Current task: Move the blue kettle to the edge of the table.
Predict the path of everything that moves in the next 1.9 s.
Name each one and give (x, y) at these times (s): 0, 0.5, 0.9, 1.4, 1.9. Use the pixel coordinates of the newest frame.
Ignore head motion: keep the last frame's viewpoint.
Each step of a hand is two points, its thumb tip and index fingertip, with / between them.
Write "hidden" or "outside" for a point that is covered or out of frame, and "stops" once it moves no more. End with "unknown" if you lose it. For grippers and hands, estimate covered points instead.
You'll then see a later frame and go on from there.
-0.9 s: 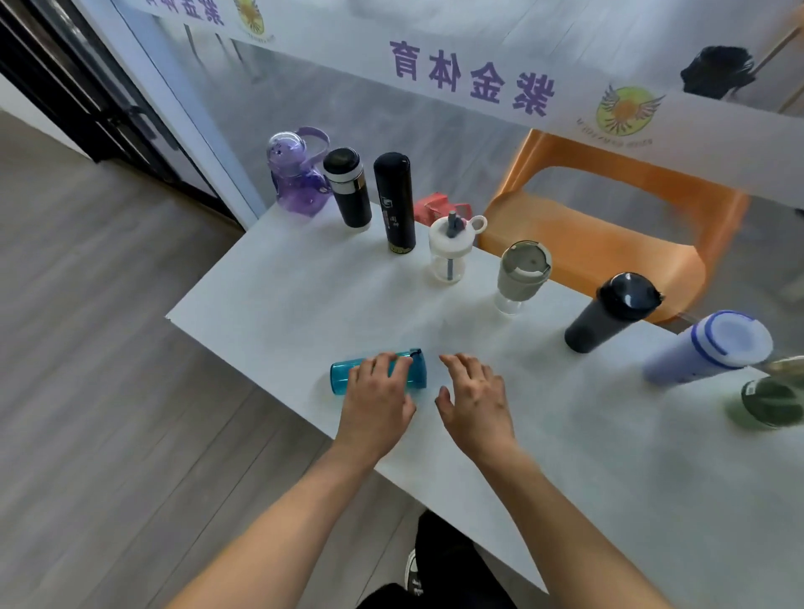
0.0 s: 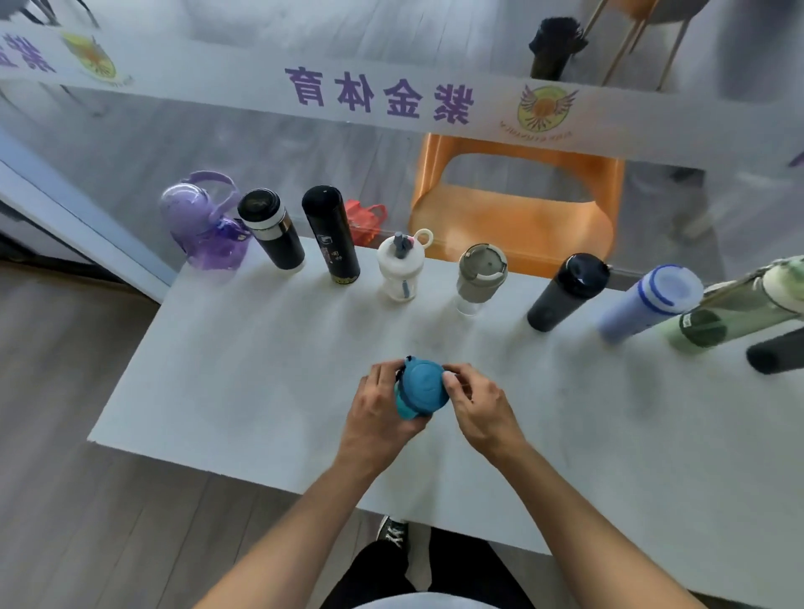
teal blue water bottle: (420, 388) (529, 410) (731, 444) outside outside
left hand: (431, 418)/(409, 367) (525, 437)/(514, 385) (727, 472)/(721, 423) outside outside
right hand: (448, 375)/(446, 367) (560, 402)/(557, 393) (763, 452)/(756, 438) outside outside

